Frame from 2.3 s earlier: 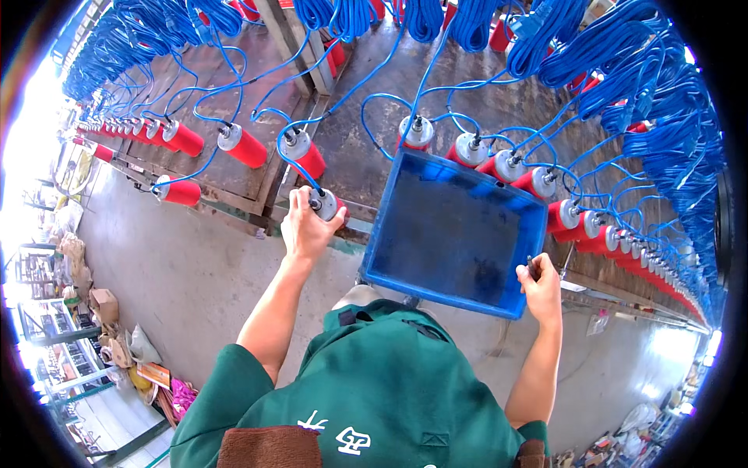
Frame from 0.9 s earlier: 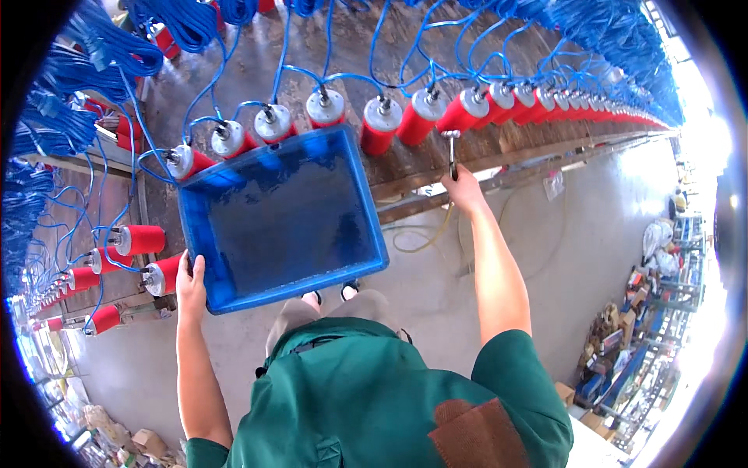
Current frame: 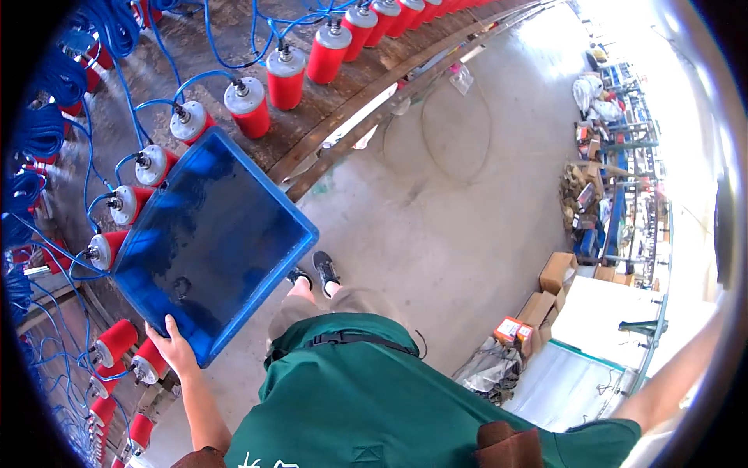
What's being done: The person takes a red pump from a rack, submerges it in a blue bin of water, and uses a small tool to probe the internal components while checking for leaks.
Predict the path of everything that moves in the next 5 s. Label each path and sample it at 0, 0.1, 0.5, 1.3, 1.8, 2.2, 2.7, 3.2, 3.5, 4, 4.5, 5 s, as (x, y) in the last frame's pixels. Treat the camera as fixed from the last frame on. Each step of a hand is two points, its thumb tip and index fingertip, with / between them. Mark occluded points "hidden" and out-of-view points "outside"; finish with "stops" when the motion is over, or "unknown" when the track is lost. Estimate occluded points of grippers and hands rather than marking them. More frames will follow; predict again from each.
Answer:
blue plastic bin: (213, 246) (214, 245) (211, 244) (211, 246) (222, 247) (269, 221) (331, 152) (362, 120) (363, 113) (361, 98) (371, 90) (373, 92)
small metal air nozzle with hose: (470, 175) (482, 185) (525, 220) (303, 180) (318, 173) (375, 145) (426, 90) (443, 69) (445, 64) (441, 53) hidden hidden
left hand: (165, 315)/(150, 312) (162, 314)/(148, 312) (162, 316)/(152, 314) (189, 328)/(164, 303) (197, 328)/(170, 303) (237, 304)/(205, 279) (295, 229)/(256, 209) (328, 185)/(289, 168) (330, 175)/(292, 159) (324, 152)/(290, 137) (317, 152)/(282, 137) (324, 152)/(295, 137)
right hand: (709, 201)/(712, 202) (683, 195)/(687, 194) (530, 233)/(531, 224) (286, 202)/(304, 182) (309, 204)/(315, 183) (357, 174)/(365, 157) (407, 117)/(412, 105) (428, 91)/(433, 83) (429, 85)/(433, 76) (426, 73)/(430, 66) (548, 56)/(548, 58) (626, 108)/(627, 105)

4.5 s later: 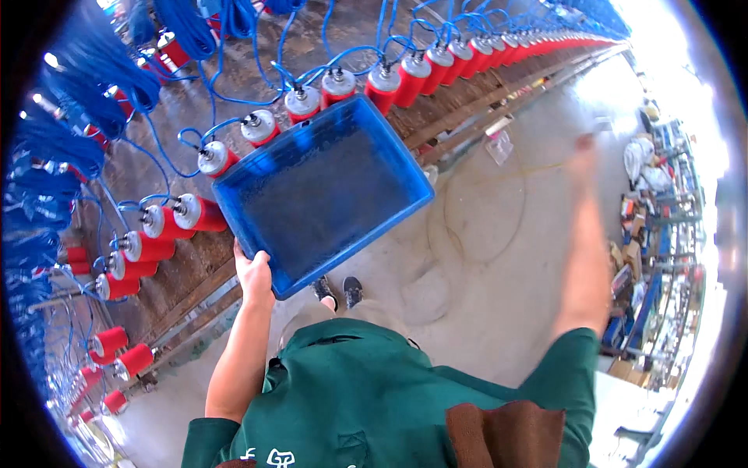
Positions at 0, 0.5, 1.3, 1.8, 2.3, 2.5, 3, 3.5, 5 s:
small metal air nozzle with hose: hidden hidden (444, 126) (416, 102) hidden hidden hidden hidden hidden
left hand: (260, 258)/(238, 235) (266, 259)/(249, 237) (231, 315)/(228, 313) (284, 361)/(281, 360) (282, 333)/(276, 332) (289, 348)/(283, 348) (355, 386)/(354, 390) (426, 386)/(428, 390) (443, 436)/(446, 433)
right hand: (573, 131)/(575, 134) (664, 209)/(667, 202) (467, 140)/(461, 133) (430, 114)/(432, 111) (401, 131)/(399, 122) (402, 131)/(390, 114) (443, 179)/(444, 175) (382, 230)/(380, 226) (293, 365)/(294, 364)

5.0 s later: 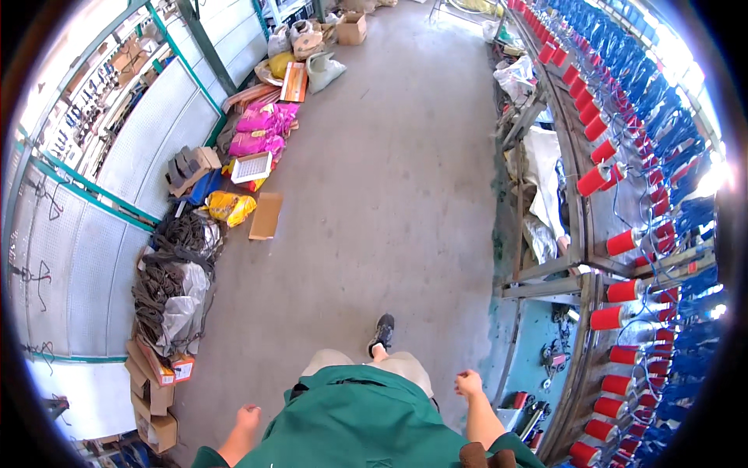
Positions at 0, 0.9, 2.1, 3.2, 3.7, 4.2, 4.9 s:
left hand: (260, 407)/(255, 405) (266, 265)/(265, 268) (342, 101)/(340, 103) (337, 116)/(335, 118) (329, 104)/(325, 109) (354, 89)/(349, 94) (369, 90)/(364, 98)
right hand: (459, 379)/(457, 377) (439, 360)/(438, 360) outside outside outside outside outside

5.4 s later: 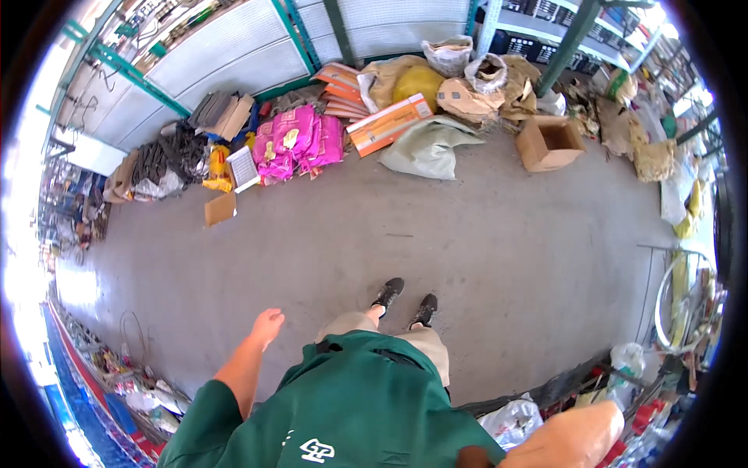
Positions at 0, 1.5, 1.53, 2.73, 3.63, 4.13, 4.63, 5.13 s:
left hand: (283, 317)/(281, 312) (262, 403)/(270, 406) (262, 406)/(272, 410) (197, 400)/(200, 398) (180, 370)/(186, 369) (177, 377)/(183, 376) (178, 373)/(183, 372) (174, 368)/(180, 367)
right hand: outside (131, 324)/(131, 323) (137, 312)/(138, 309) (175, 283)/(180, 282) (128, 291)/(130, 293) (144, 290)/(146, 288) (132, 297)/(134, 297) (137, 286)/(139, 286)

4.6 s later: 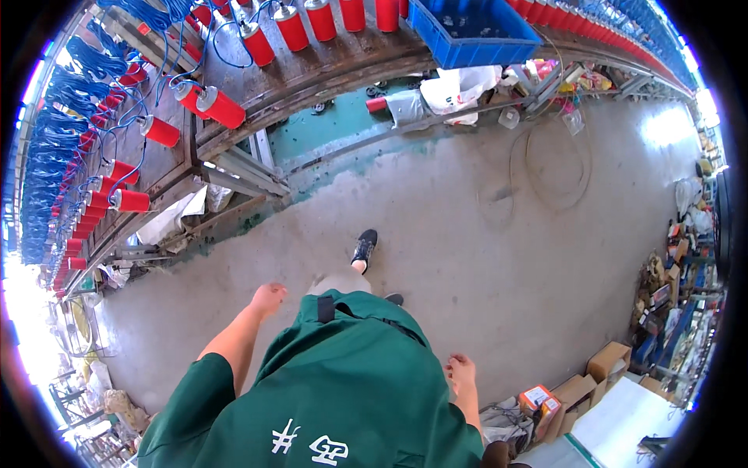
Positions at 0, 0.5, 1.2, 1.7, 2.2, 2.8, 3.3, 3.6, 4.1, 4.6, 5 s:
left hand: (284, 291)/(285, 290) (281, 307)/(281, 305) (280, 300)/(281, 297) (278, 297)/(281, 295) (276, 296)/(279, 295) (276, 306)/(278, 305) (274, 307)/(274, 305) (278, 308)/(277, 306) (280, 307)/(280, 304) (279, 305)/(277, 302) (293, 305)/(282, 293)
right hand: (452, 359)/(451, 355) (444, 374)/(443, 371) (433, 381)/(432, 377) (432, 380)/(432, 376) (427, 380)/(427, 376) (428, 381)/(428, 377) (429, 379)/(428, 375) (429, 380)/(429, 375) (432, 379)/(433, 375) (434, 381)/(434, 377) (431, 390)/(430, 385)

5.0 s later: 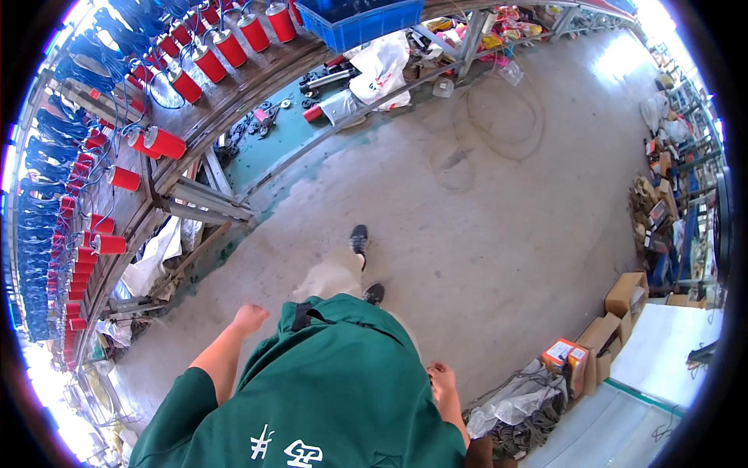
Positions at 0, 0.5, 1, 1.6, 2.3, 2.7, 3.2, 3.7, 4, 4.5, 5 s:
left hand: (265, 309)/(255, 301) (300, 274)/(294, 276) (359, 205)/(350, 201) (359, 222)/(356, 224) (397, 227)/(389, 226) (391, 234)/(382, 233) (356, 246)/(349, 247) (360, 240)/(355, 241) (366, 236)/(361, 238) (372, 227)/(367, 230) (356, 252)/(352, 254)
right hand: (430, 368)/(429, 364) (451, 360)/(450, 356) (504, 328)/(503, 326) (523, 298)/(520, 297) (524, 302)/(521, 301) (531, 292)/(529, 292) (525, 305)/(523, 303) (520, 305)/(517, 304) (520, 303)/(517, 302) (524, 294)/(520, 292) (521, 288)/(517, 285)

